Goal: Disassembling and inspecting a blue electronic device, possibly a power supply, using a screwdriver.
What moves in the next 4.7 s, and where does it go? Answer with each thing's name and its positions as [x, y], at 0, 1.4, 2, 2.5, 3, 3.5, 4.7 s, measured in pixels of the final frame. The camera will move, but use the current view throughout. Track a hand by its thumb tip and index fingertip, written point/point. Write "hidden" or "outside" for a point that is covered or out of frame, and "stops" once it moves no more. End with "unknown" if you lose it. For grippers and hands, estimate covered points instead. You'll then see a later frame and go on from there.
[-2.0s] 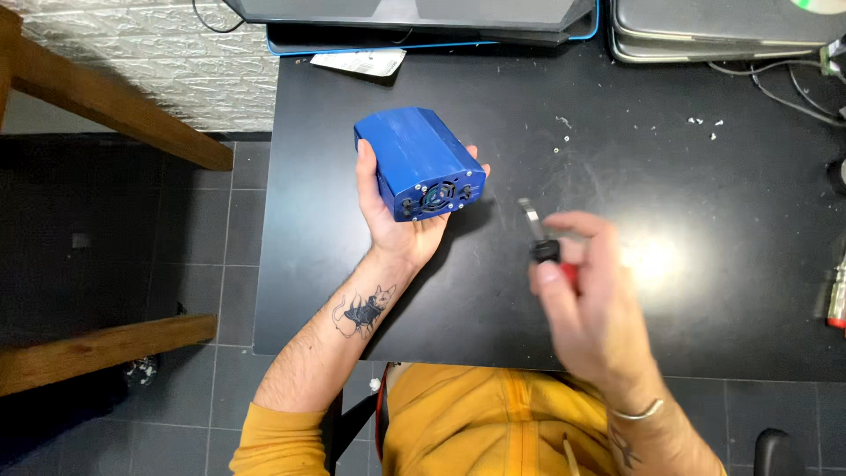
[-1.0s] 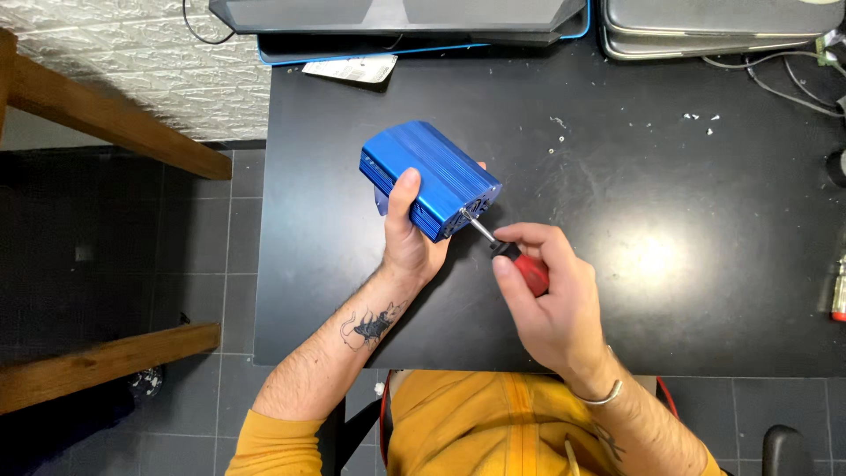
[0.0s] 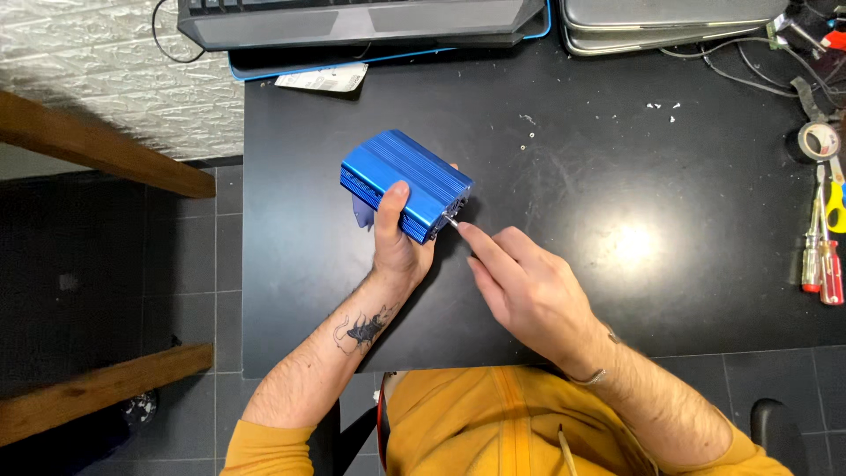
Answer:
blue electronic device body: [403, 188] [426, 200] [428, 199] [430, 199] [432, 199] [431, 197] [438, 197]
stubby red and black screwdriver: [478, 243] [509, 259] [514, 256] [501, 255] [506, 258] stops
blue ribbed metal cover: [406, 178] [430, 191] [432, 190] [432, 191] [435, 191] [434, 188] [441, 188]
small silver screw: [446, 216] [469, 227] [477, 226] [474, 227] [476, 230] [475, 227] [482, 229]
left hand: [407, 184]/[405, 153] [432, 190]/[427, 162] [442, 189]/[434, 165] [440, 189]/[436, 167] [442, 193]/[439, 169] [442, 192]/[437, 170] [446, 184]/[444, 168]
right hand: [478, 258]/[465, 233] [506, 258]/[493, 238] [501, 255]/[495, 232] [494, 257]/[493, 236] [508, 258]/[486, 244] [505, 257]/[488, 242] [493, 255]/[501, 237]

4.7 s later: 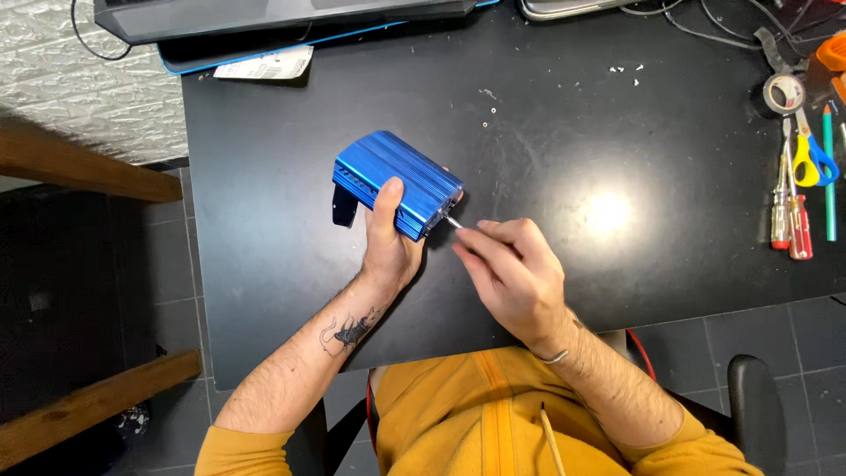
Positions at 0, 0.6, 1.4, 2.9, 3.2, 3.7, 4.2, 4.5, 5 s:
blue electronic device body: [395, 186] [396, 188] [385, 180] [375, 177] stops
stubby red and black screwdriver: [476, 239] [481, 239] [483, 216] [691, 84] [717, 93] [544, 212] [464, 217] [464, 213] [469, 209]
blue ribbed metal cover: [398, 177] [399, 178] [388, 171] [379, 168] [381, 166] [370, 160] stops
small silver screw: [446, 217] [442, 213] hidden [658, 83] [648, 83] stops
left hand: [402, 173]/[400, 155] [399, 175]/[400, 158] [386, 171]/[385, 157] [375, 173]/[383, 151] [377, 171]/[387, 143] [330, 160]/[382, 153] [333, 156]/[386, 162] [335, 158]/[386, 161] [351, 160]/[397, 162]
right hand: [461, 242]/[466, 223] [467, 237]/[481, 212] [465, 215]/[465, 230] [656, 86]/[662, 83] [684, 104]/[687, 85] [534, 225]/[535, 188] [458, 222]/[451, 201] [457, 219]/[450, 198] [465, 215]/[454, 196]

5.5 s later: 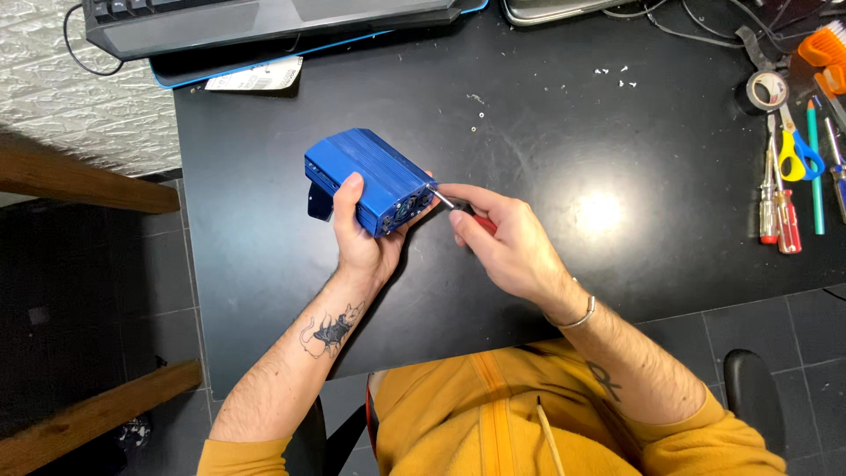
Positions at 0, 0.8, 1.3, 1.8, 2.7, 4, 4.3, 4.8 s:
left hand: [356, 171]/[391, 163] [349, 168]/[387, 162] [342, 167]/[383, 167] [338, 163]/[382, 169] [355, 169]/[387, 162] [367, 172]/[393, 160] [363, 172]/[389, 158] [360, 173]/[390, 159]

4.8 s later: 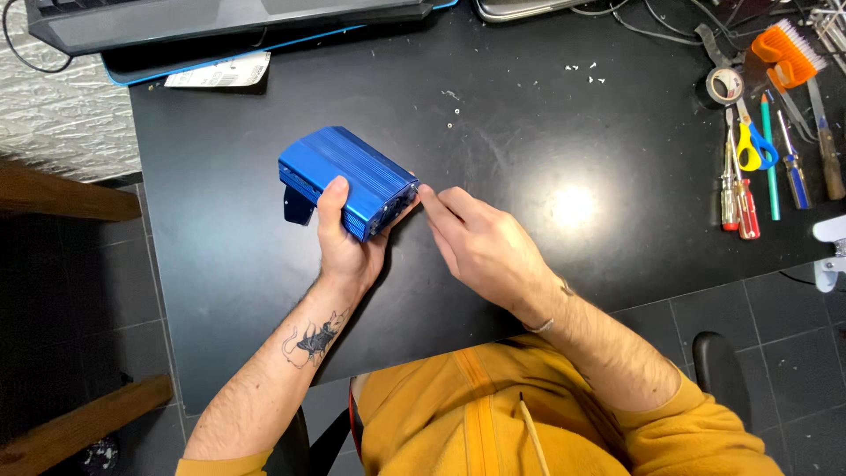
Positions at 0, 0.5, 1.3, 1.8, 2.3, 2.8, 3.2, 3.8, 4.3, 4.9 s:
blue electronic device body: [346, 185] [346, 186] [344, 187] [344, 186] [343, 183] [344, 182] [348, 183] [350, 164] [348, 182] [348, 181]
stubby red and black screwdriver: [439, 208] [443, 208] [452, 209] [451, 211] [451, 206] [455, 206] [447, 196] [531, 204] [591, 195] [638, 147]
left hand: [337, 174]/[367, 159] [346, 183]/[357, 157] [340, 178]/[362, 156] [335, 176]/[366, 157] [332, 174]/[363, 156] [328, 173]/[362, 157] [340, 179]/[368, 155] [308, 179]/[356, 137] [300, 198]/[359, 150] [301, 191]/[372, 155]
right hand: [432, 218]/[421, 193] [444, 212]/[425, 208] [438, 211]/[447, 186] [435, 211]/[452, 186] [435, 207]/[449, 186] [443, 205]/[448, 198] [423, 190]/[425, 189] [500, 196]/[502, 193] [561, 183]/[563, 181] [614, 140]/[616, 145]

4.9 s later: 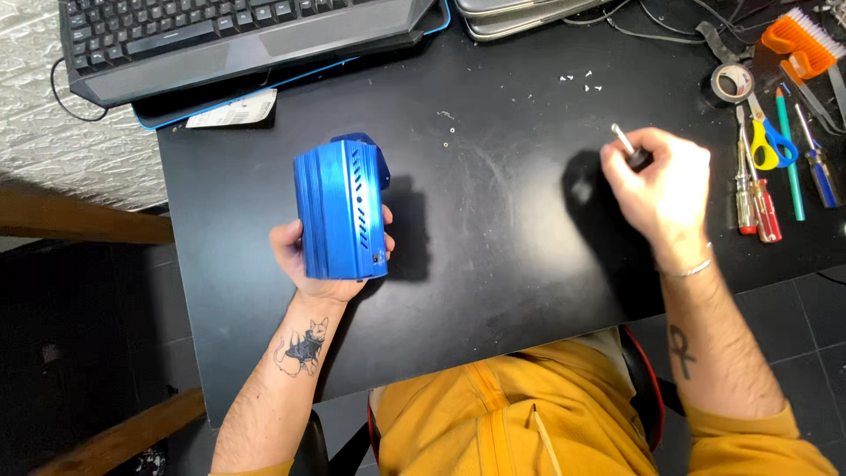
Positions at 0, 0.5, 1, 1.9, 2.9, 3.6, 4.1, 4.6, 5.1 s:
blue electronic device body: [342, 209] [347, 199] [349, 207] [355, 197] [361, 211] [354, 207] [353, 207] [348, 206] [353, 214]
stubby red and black screwdriver: [636, 156] [644, 131] [653, 94] [472, 216] [454, 206] [635, 208] [707, 165] [690, 166] [537, 244]
blue ribbed metal cover: [337, 210] [342, 198] [353, 205] [356, 199] [393, 184] [607, 137] [673, 141] [649, 147] [632, 153]
left hand: [297, 221]/[365, 182] [295, 206]/[357, 160] [303, 207]/[360, 160] [309, 198]/[358, 169] [339, 210]/[367, 163] [288, 204]/[363, 164] [293, 197]/[361, 163] [285, 199]/[369, 162] [299, 216]/[372, 169]
right hand: [611, 150]/[614, 155] [620, 130]/[622, 138] [634, 93]/[635, 97] [425, 236]/[444, 182] [401, 239]/[420, 173] [646, 153]/[599, 142] [639, 181]/[711, 132] [625, 186]/[694, 133] [506, 233]/[515, 222]

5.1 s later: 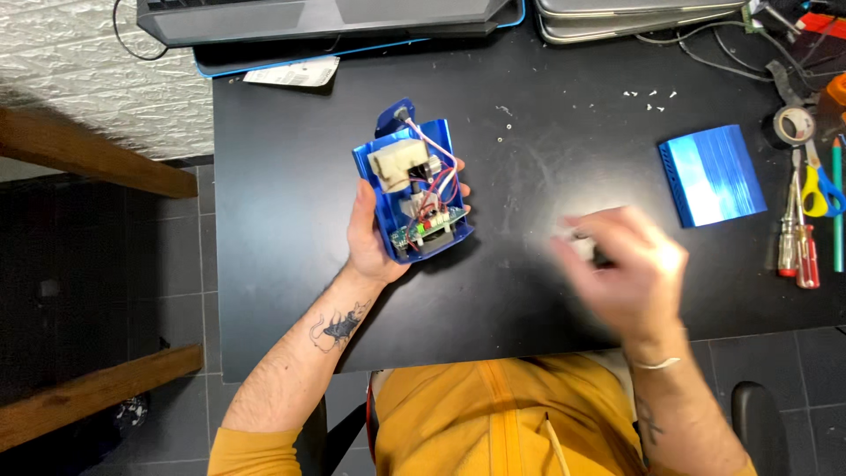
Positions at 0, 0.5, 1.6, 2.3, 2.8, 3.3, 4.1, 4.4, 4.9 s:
blue electronic device body: [412, 190] [418, 199] [426, 211] [423, 206] [418, 200] [423, 208] [431, 214] stops
stubby red and black screwdriver: [590, 250] [468, 270] [469, 291] [468, 288] [468, 292] [471, 291] stops
left hand: [363, 182]/[436, 149] [371, 190]/[438, 152] [385, 222]/[447, 170] [378, 199]/[446, 158] [365, 191]/[446, 157] [375, 211]/[447, 166] [389, 250]/[458, 169] [402, 270]/[451, 180] [406, 275]/[454, 182]
right hand: [558, 234]/[571, 224] [456, 251]/[453, 254] [471, 270]/[460, 270] [464, 265]/[456, 265] [461, 267]/[452, 263] [464, 268]/[454, 267] stops

